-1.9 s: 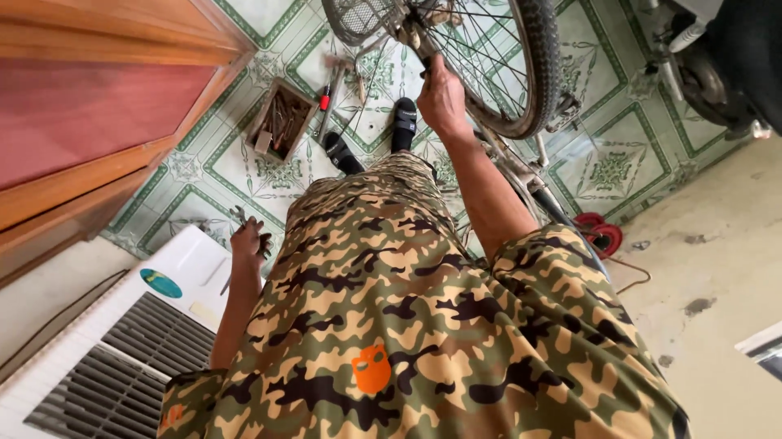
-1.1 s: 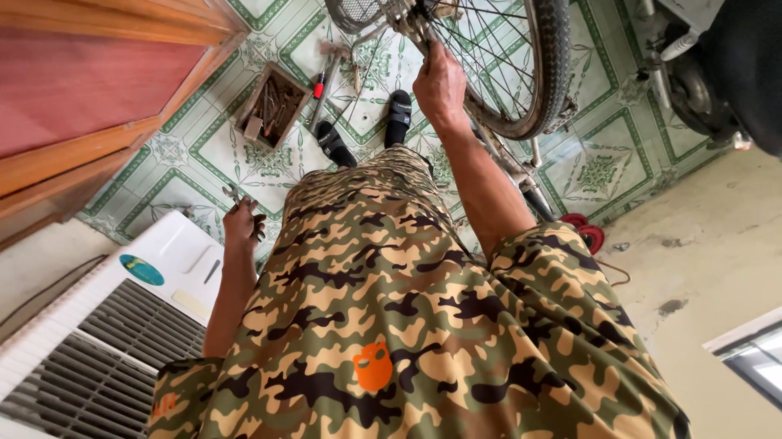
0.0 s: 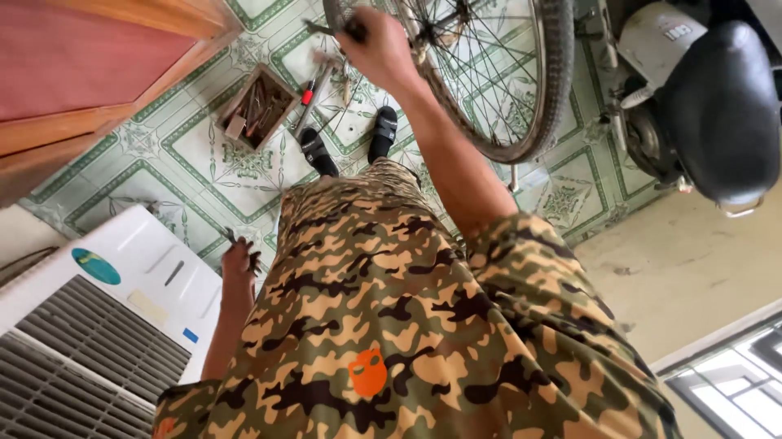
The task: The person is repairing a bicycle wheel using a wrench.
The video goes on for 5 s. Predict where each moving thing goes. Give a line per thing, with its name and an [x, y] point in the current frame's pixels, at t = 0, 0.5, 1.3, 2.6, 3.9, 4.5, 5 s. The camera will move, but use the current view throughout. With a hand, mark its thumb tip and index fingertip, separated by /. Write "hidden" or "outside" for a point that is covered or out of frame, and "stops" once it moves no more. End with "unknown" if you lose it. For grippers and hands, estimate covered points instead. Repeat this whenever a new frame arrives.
dark open-end wrench: [332, 29] [427, 110] [434, 73] [335, 3] [439, 76] [434, 72] [437, 46]
bunch of metal wrenches: [240, 246] [229, 184] [233, 218] [240, 240] [236, 219] [233, 203] [234, 203]
left hand: [242, 235]/[246, 236] [236, 182]/[241, 184] [239, 210]/[243, 213] [243, 228]/[248, 231] [241, 214]/[244, 216] [240, 200]/[244, 203] [241, 201]/[245, 203]
right hand: [345, 34]/[350, 27] [426, 125]/[425, 121] [432, 82]/[435, 79] [341, 18]/[346, 10] [435, 84]/[443, 76] [433, 82]/[441, 73] [429, 42]/[436, 47]

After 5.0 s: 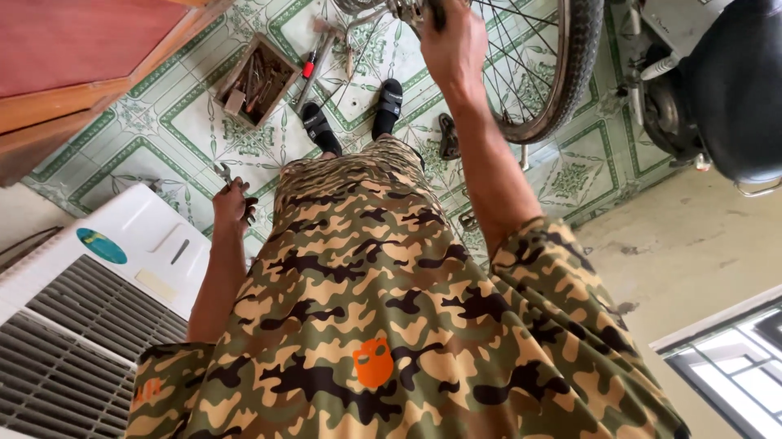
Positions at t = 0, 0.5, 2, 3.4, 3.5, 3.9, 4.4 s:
dark open-end wrench: [436, 12] hidden [446, 38] hidden hidden [401, 40] [437, 64]
bunch of metal wrenches: [231, 182] [234, 206] [235, 199] [232, 208] [237, 213] [231, 195] [229, 171]
left hand: [238, 180]/[242, 182] [240, 201]/[245, 202] [240, 196]/[245, 198] [238, 201]/[242, 202] [239, 205]/[243, 207] [238, 192]/[242, 194] [236, 169]/[240, 172]
right hand: [428, 8]/[435, 13] outside/[351, 1] [451, 53]/[452, 39] unknown

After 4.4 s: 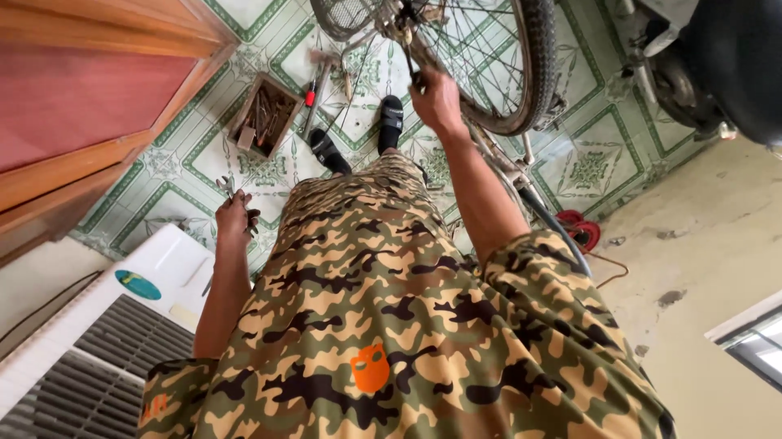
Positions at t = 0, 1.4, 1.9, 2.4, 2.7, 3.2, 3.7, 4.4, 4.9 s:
dark open-end wrench: [413, 68] [408, 45] [403, 52] [398, 61] [393, 67] [414, 62] [421, 56] [406, 27] hidden
bunch of metal wrenches: [233, 195] [240, 208] [241, 216] [246, 239] [233, 203] [236, 200] [243, 214] [240, 203] [241, 220]
left hand: [239, 192]/[244, 195] [244, 203]/[249, 206] [246, 213]/[253, 215] [250, 233]/[256, 234] [236, 200]/[242, 202] [243, 197]/[248, 199] [247, 211]/[251, 211] [245, 201]/[250, 201] [244, 213]/[249, 215]
right hand: [409, 88]/[410, 80] [407, 51]/[409, 46] unknown

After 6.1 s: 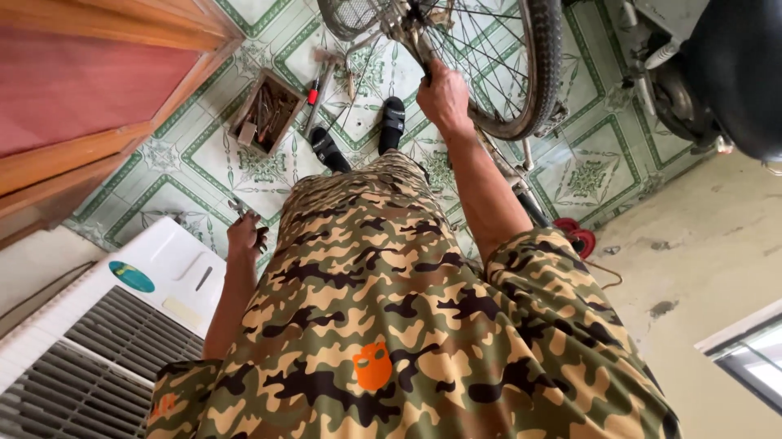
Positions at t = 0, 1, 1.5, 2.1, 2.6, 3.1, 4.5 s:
dark open-end wrench: [423, 63] [417, 50] [422, 60] [426, 72] [431, 83] [420, 44] hidden
bunch of metal wrenches: [244, 216] [238, 209] [240, 199] [245, 240] [235, 190] [235, 196] [236, 208]
left hand: [249, 209]/[255, 212] [244, 205]/[248, 208] [245, 198]/[250, 199] [247, 231]/[253, 232] [240, 184]/[244, 187] [240, 191]/[245, 193] [242, 199]/[247, 201]
right hand: [426, 77]/[430, 71] [425, 57]/[424, 54] unknown

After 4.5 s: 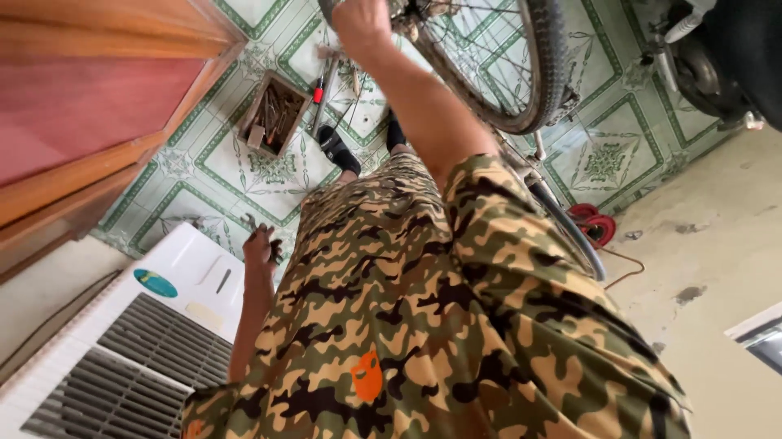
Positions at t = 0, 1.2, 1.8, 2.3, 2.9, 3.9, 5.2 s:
dark open-end wrench: hidden [429, 73] [420, 63] [417, 60] [425, 78] [362, 50] [427, 51]
bunch of metal wrenches: [258, 232] [255, 220] [248, 225] [249, 224] [251, 223] [259, 236] [251, 217]

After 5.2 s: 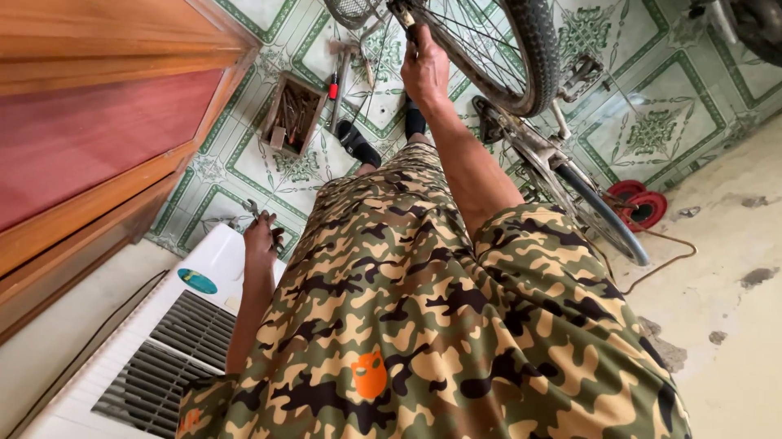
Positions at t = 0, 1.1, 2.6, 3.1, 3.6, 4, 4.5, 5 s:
dark open-end wrench: [411, 34] hidden hidden hidden [280, 224] [280, 240] [279, 227] [280, 231]
bunch of metal wrenches: [260, 217] [271, 238] [275, 212] [266, 247] [262, 229] [263, 242] stops
left hand: [264, 215]/[269, 215] [274, 230]/[279, 231] [262, 195]/[275, 199] [254, 239]/[276, 243] [254, 215]/[270, 219] [277, 255]/[268, 229] [253, 217]/[270, 218] [270, 239]/[275, 229]

